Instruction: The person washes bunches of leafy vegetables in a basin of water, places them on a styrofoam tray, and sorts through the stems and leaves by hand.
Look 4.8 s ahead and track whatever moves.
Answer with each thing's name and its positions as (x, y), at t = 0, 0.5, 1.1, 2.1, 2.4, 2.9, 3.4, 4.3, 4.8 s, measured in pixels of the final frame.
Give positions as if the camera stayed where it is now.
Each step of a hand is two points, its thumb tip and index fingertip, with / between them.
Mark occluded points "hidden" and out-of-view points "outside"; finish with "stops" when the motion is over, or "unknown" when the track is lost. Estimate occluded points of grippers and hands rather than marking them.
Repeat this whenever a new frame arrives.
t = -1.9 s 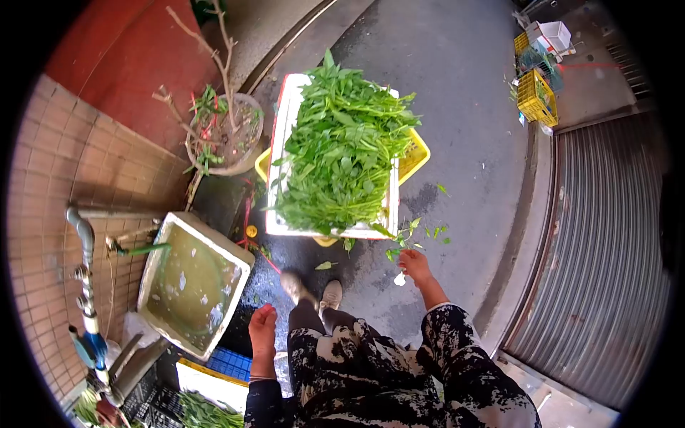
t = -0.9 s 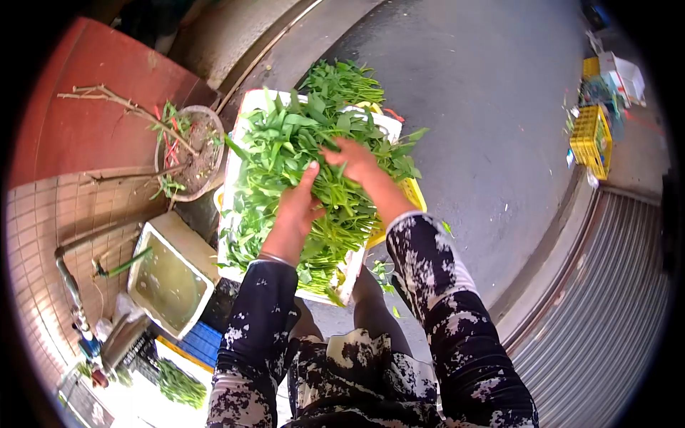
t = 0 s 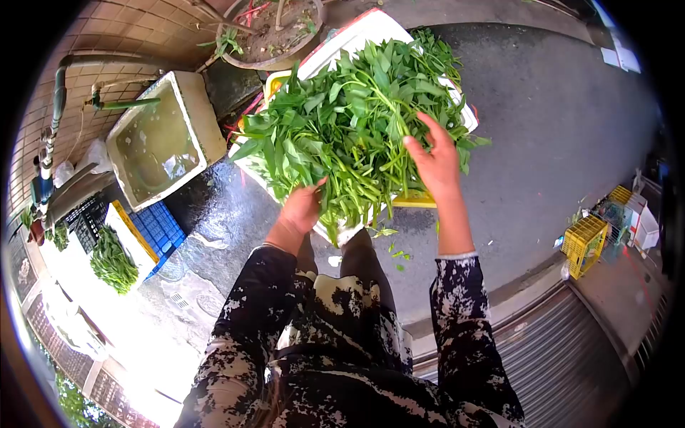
bunch of leafy green water spinach: (305, 155) (315, 152) (314, 158) stops
left hand: (321, 177)/(326, 172) (287, 190)/(303, 186) (283, 212)/(291, 199) (268, 210)/(276, 193) (267, 214)/(279, 195) (256, 218)/(276, 202) (268, 210)/(278, 200) (287, 207)/(297, 199) (302, 196)/(309, 198)
right hand: (408, 138)/(420, 116) (328, 209)/(334, 198) (296, 210)/(302, 199) (296, 189)/(306, 187) (293, 203)/(300, 196) (297, 195)/(295, 195) (302, 199)/(294, 199) (300, 211)/(303, 204) (291, 269)/(291, 267)

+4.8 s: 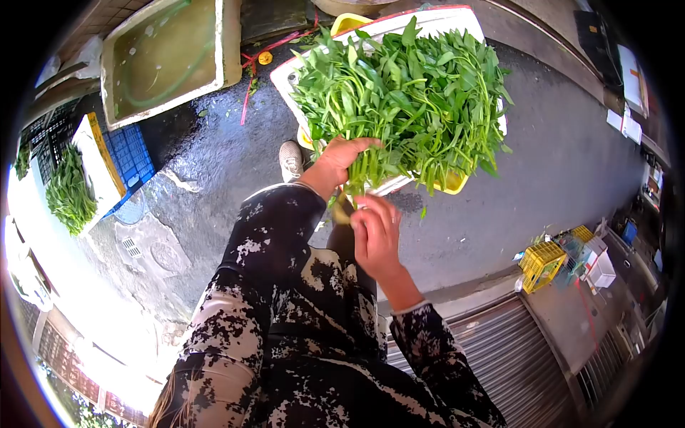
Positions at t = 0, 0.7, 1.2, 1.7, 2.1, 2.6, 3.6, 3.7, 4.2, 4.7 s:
bunch of leafy green water spinach: (345, 112) (350, 118) (340, 106) (347, 86) (398, 80) (360, 64) outside (509, 43) (515, 115) (510, 137)
left hand: (379, 142)/(377, 146) (351, 139)/(356, 147) (362, 147)/(369, 146) (378, 144)/(395, 143) (422, 225)/(447, 190) (428, 229)/(467, 178) (535, 179)/(530, 152) (532, 209)/(523, 176) (502, 256)/(503, 207) (429, 197)/(438, 160)
right hand: (361, 219)/(362, 217) (369, 150)/(370, 153) (364, 167)/(377, 144) (398, 268)/(405, 263) (436, 293)/(485, 214) (435, 302)/(445, 295) (459, 252)/(469, 229) (518, 269)/(523, 210) (503, 227)/(508, 180) (564, 284)/(554, 262)

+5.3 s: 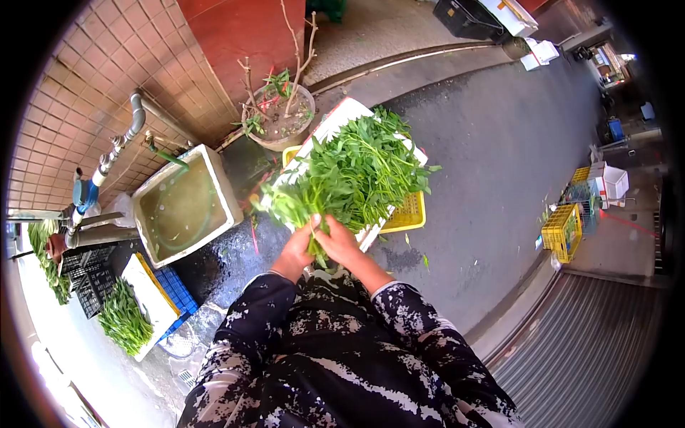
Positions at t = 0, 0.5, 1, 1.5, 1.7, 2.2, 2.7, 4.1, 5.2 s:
bunch of leafy green water spinach: (300, 209) (280, 216) (289, 201) (313, 193) (319, 185) (329, 181) stops
left hand: (316, 215)/(324, 216) (289, 224)/(291, 224) (296, 216)/(302, 208) (322, 207)/(323, 209) (333, 198)/(335, 196) (346, 197)/(341, 193) (336, 200)/(336, 200) stops
right hand: (318, 229)/(324, 219) (321, 178)/(319, 176) (324, 212)/(323, 207) (386, 168)/(393, 166) (374, 184)/(378, 180) (363, 204)/(362, 202) (387, 161)/(384, 160) (381, 174)/(389, 167) (395, 193)/(387, 189)

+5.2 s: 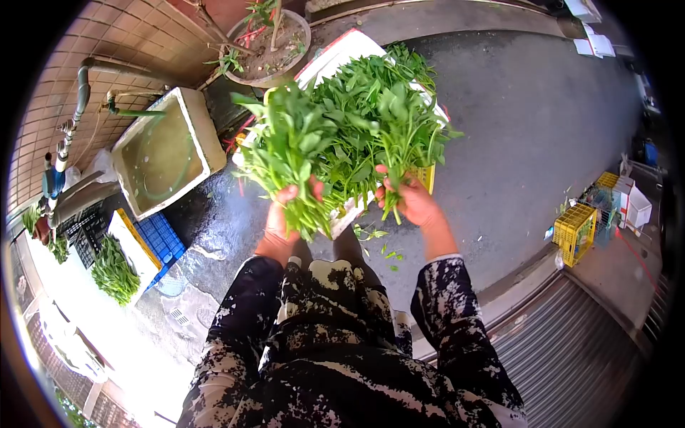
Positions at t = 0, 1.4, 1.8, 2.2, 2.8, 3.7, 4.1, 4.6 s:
bunch of leafy green water spinach: (287, 155) (304, 160) (307, 159) (312, 157) (244, 138) (309, 157) (300, 149) (297, 150)
left hand: (295, 188)/(311, 177) (319, 192)/(334, 187) (314, 191)/(324, 189) (326, 186)/(343, 181) (237, 201)/(261, 174) (313, 193)/(331, 178) (300, 181)/(321, 164) (300, 181)/(325, 163)
right hand: (389, 180)/(380, 169) (349, 178)/(344, 180) (344, 185)/(339, 187) (354, 178)/(373, 168) (403, 167)/(404, 171) (412, 144)/(422, 137) (419, 143)/(427, 139) (429, 128)/(429, 125)

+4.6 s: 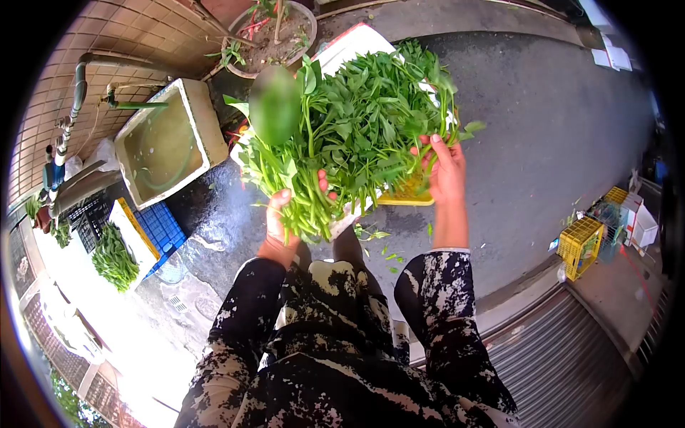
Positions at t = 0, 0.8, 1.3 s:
bunch of leafy green water spinach: (287, 155) (282, 166) (177, 227)
left hand: (287, 190)/(317, 170) (315, 219)/(310, 195) (184, 255)/(199, 246)
right hand: (433, 136)/(434, 133) (290, 206)/(307, 189) (186, 271)/(192, 245)

